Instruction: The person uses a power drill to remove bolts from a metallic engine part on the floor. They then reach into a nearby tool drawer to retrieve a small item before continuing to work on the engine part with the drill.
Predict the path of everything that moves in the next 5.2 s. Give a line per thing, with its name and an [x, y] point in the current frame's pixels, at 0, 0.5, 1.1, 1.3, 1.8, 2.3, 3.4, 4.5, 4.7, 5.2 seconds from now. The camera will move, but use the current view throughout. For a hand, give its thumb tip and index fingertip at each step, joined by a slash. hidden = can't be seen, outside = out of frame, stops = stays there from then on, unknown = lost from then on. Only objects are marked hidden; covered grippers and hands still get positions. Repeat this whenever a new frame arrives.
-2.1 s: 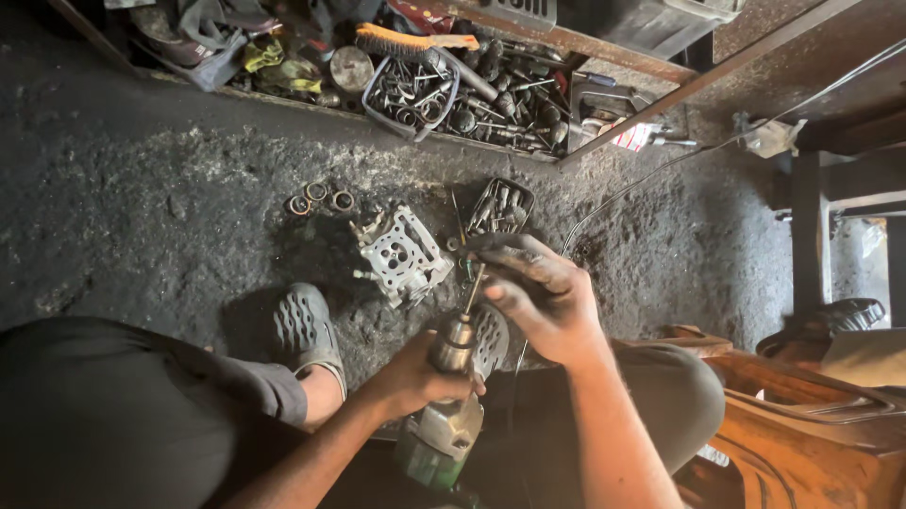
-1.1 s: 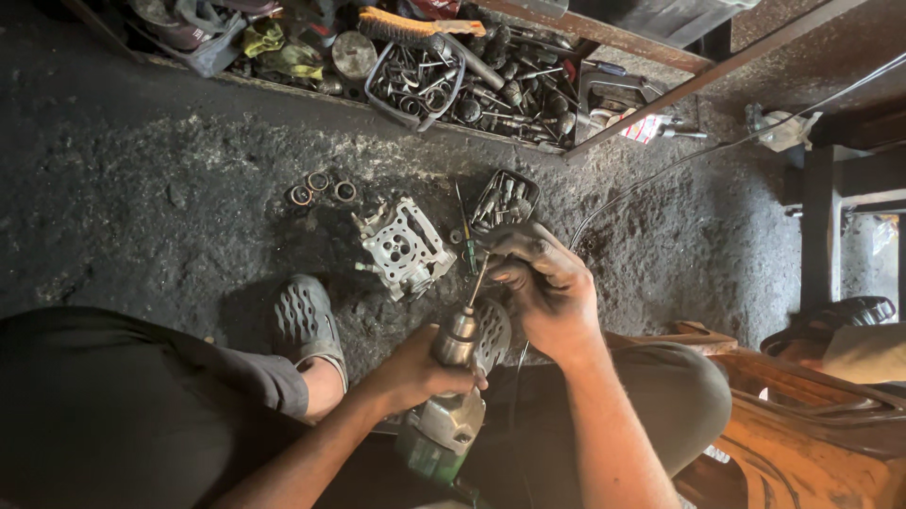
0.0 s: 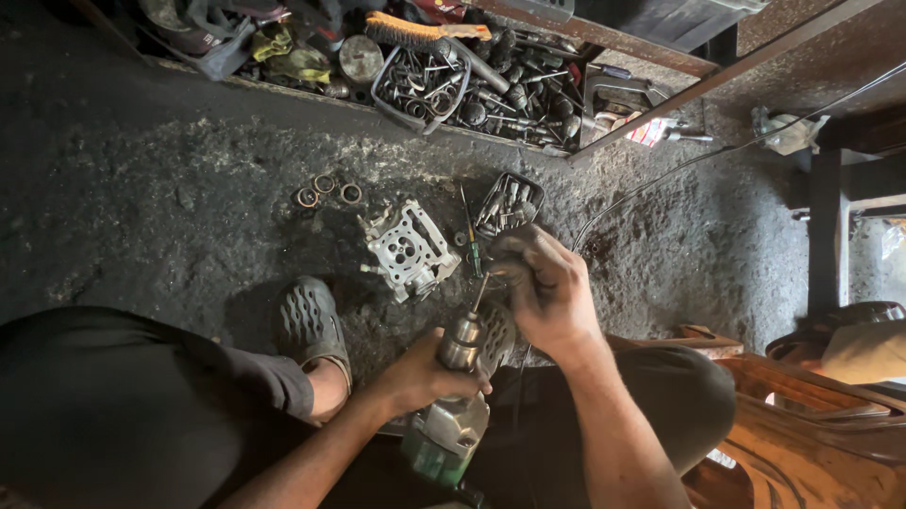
green and silver power drill: [452, 420] [476, 434] [498, 446] [496, 451] [506, 440] [485, 413] [501, 406] [498, 398] [501, 386] [490, 387]
metal engine valve: [481, 290] [505, 286] [527, 295] [528, 289] [528, 289] [509, 276] [527, 259] [520, 260] [522, 256] [512, 258]
small piece of sandpaper: [491, 266] [525, 255] [540, 267] [536, 275] [531, 270] [511, 252] [557, 219] [544, 218] [546, 215] [535, 224]
left hand: [478, 393]/[486, 378] [501, 397]/[511, 389] [527, 409]/[528, 389] [524, 411]/[532, 400] [527, 400]/[540, 382] [507, 379]/[517, 370] [526, 368]/[533, 365] [519, 361]/[528, 358] [523, 354]/[531, 350] [512, 355]/[517, 352]
right hand: [507, 257]/[497, 256] [541, 251]/[532, 236] [556, 262]/[543, 257] [559, 276]/[543, 250] [545, 276]/[524, 276] [533, 257]/[507, 253] [572, 234]/[563, 213] [552, 239]/[540, 221] [549, 239]/[545, 213] [544, 236]/[540, 218]

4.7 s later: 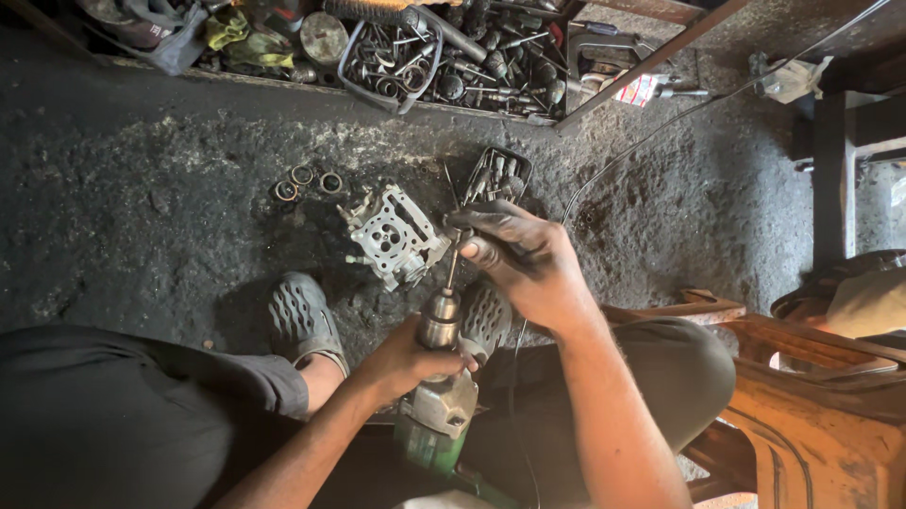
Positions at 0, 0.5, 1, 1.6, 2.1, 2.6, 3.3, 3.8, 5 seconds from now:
green and silver power drill: [437, 400] [427, 402] [419, 404] [419, 407] [424, 415] [419, 414] [409, 417] [405, 412] [280, 330]
metal engine valve: [454, 260] [445, 264] [439, 258] [436, 264] [439, 265] [434, 266] [429, 271] [425, 269] [71, 180]
small piece of sandpaper: [457, 223] [460, 232] [455, 224] [456, 235] [452, 233] [449, 232] [446, 235] [444, 230] [402, 196]
left hand: [458, 365]/[470, 358] [447, 366]/[457, 361] [440, 364]/[446, 364] [438, 368]/[443, 362] [446, 373]/[457, 368] [442, 375]/[451, 371] [434, 379]/[444, 372] [429, 373]/[439, 356] [208, 253]/[210, 258]
right hand: [461, 249]/[457, 221] [460, 244]/[453, 227] [442, 244]/[435, 220] [451, 239]/[445, 225] [460, 238]/[445, 227] [443, 234]/[438, 229] [426, 240]/[414, 228] [424, 232]/[415, 228] [377, 363]/[354, 326]

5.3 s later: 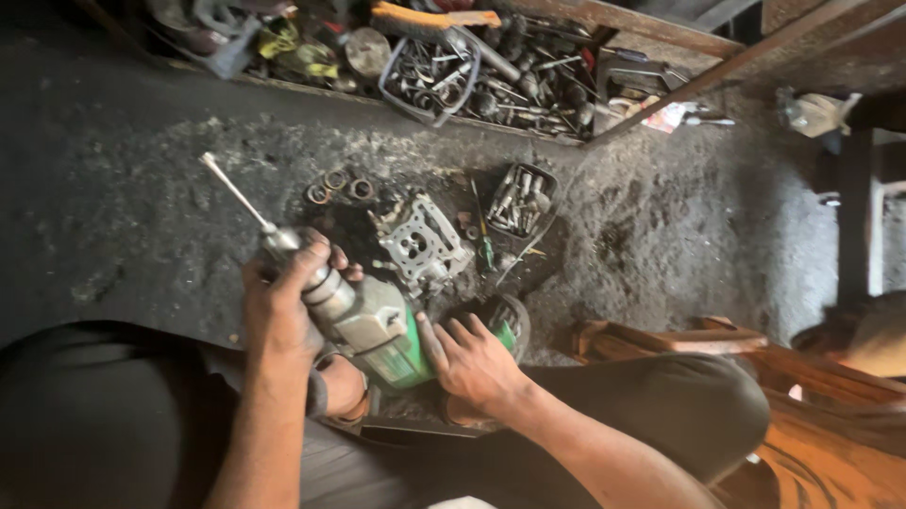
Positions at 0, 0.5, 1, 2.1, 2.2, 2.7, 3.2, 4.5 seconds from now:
green and silver power drill: [371, 320] [371, 309] [374, 293] [371, 314] [369, 339] [446, 327] [464, 320] [525, 327]
metal engine valve: [235, 191] [248, 191] [260, 173] [270, 158] [288, 167] [324, 204] [336, 168] [406, 219]
left hand: [318, 246]/[319, 239] [331, 236]/[317, 232] [340, 214]/[319, 207] [348, 210]/[339, 201] [348, 235]/[343, 238] [358, 241]/[383, 231] [364, 179]/[370, 179] [446, 278]/[449, 214]
right hand: [446, 364]/[425, 314] [443, 343]/[425, 293] [449, 328]/[433, 279] [446, 360]/[425, 306] [460, 415]/[438, 342] [572, 412]/[517, 340] [525, 362]/[520, 329] [563, 388]/[557, 370]

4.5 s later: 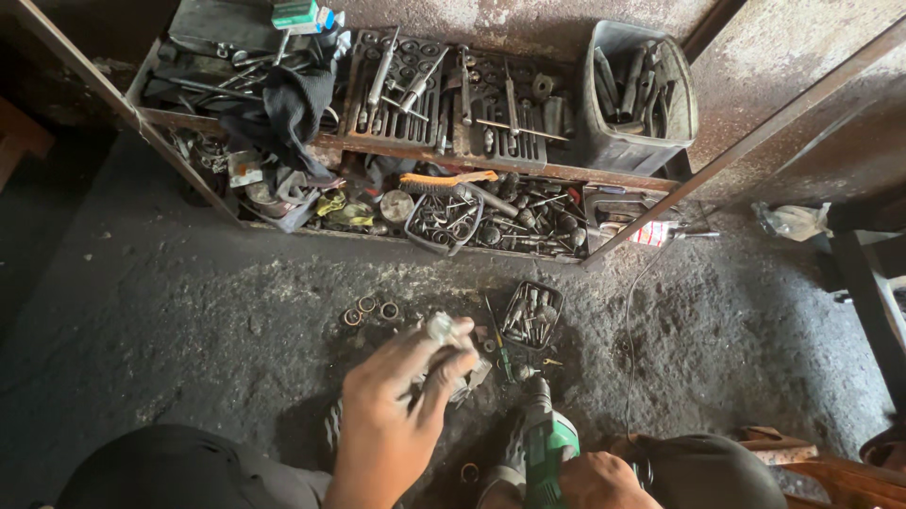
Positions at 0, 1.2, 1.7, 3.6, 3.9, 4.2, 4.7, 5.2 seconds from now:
green and silver power drill: [546, 431] [540, 449] [540, 448] [534, 428] [529, 432] [532, 436] [527, 431] [526, 430]
metal engine valve: [440, 332] [416, 347] hidden hidden hidden hidden hidden hidden
metal engine valve: hidden hidden hidden hidden [551, 8] [328, 120] [310, 136] hidden
dark cloth rag: [290, 110] [290, 110] [290, 110] [290, 110] [290, 110] [290, 110] [314, 140] [314, 129]
left hand: [462, 364]/[462, 329] [433, 338]/[425, 332] [430, 343]/[423, 328] unknown
right hand: [587, 491]/[580, 474] outside outside [547, 481]/[541, 468] [546, 480]/[540, 468] [547, 477]/[542, 463] [547, 467]/[543, 455] [547, 469]/[544, 456]

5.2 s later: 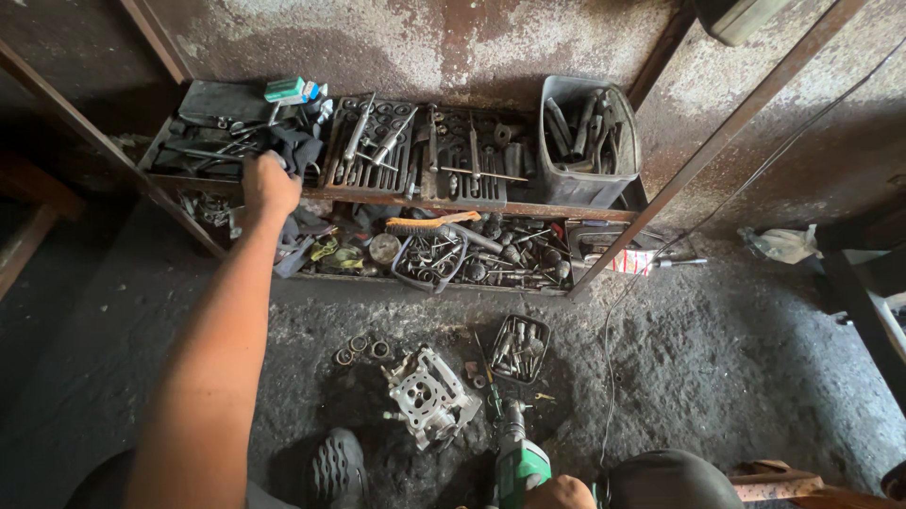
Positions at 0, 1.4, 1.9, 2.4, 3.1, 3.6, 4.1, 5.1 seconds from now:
green and silver power drill: [521, 458] [520, 458] [522, 458] [519, 461] [519, 462] [514, 471] [510, 479] [503, 486]
metal engine valve: hidden hidden hidden hidden hidden [470, 358] [486, 394] [485, 404]
dark cloth rag: [292, 150] [298, 144] [308, 146] [307, 156] [294, 178] stops
left hand: [308, 166]/[285, 157] [300, 139]/[282, 126] [322, 153]/[292, 126] [316, 125]/[292, 127] [261, 89]/[260, 95] [485, 363]/[487, 363] [493, 377]/[504, 388] [494, 389]/[500, 401]
right hand: [545, 502]/[542, 489] [539, 506]/[538, 491] [538, 506]/[537, 491] outside/[536, 494] outside/[533, 489] outside/[530, 497] outside outside

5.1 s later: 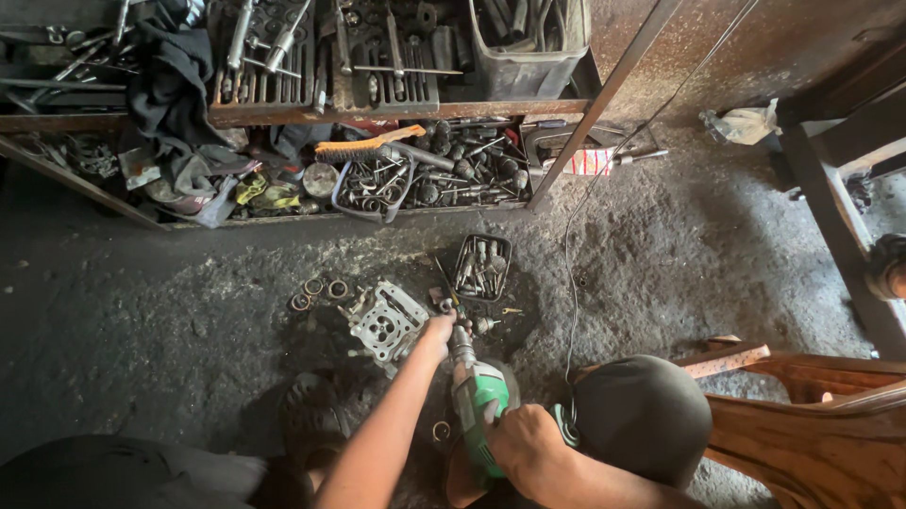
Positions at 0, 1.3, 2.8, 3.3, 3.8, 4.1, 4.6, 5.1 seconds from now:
green and silver power drill: [478, 383] [439, 369] [370, 436] [289, 481] [275, 451] [272, 461] outside outside
metal engine valve: [454, 311] [368, 292] [352, 323] [311, 324] [296, 315] [295, 321] [244, 356] [260, 363]
left hand: [462, 295]/[469, 306] [417, 311]/[412, 319] [361, 381]/[373, 387] [281, 451]/[311, 447] [270, 426]/[307, 420] [266, 438]/[300, 428] [210, 488]/[248, 479] [240, 497]/[273, 488]
right hand: [513, 450]/[495, 409] [501, 433]/[477, 396] outside [427, 308]/[428, 308] [404, 294]/[409, 295] [396, 296]/[399, 292] [372, 325]/[379, 314] [357, 338]/[358, 332]

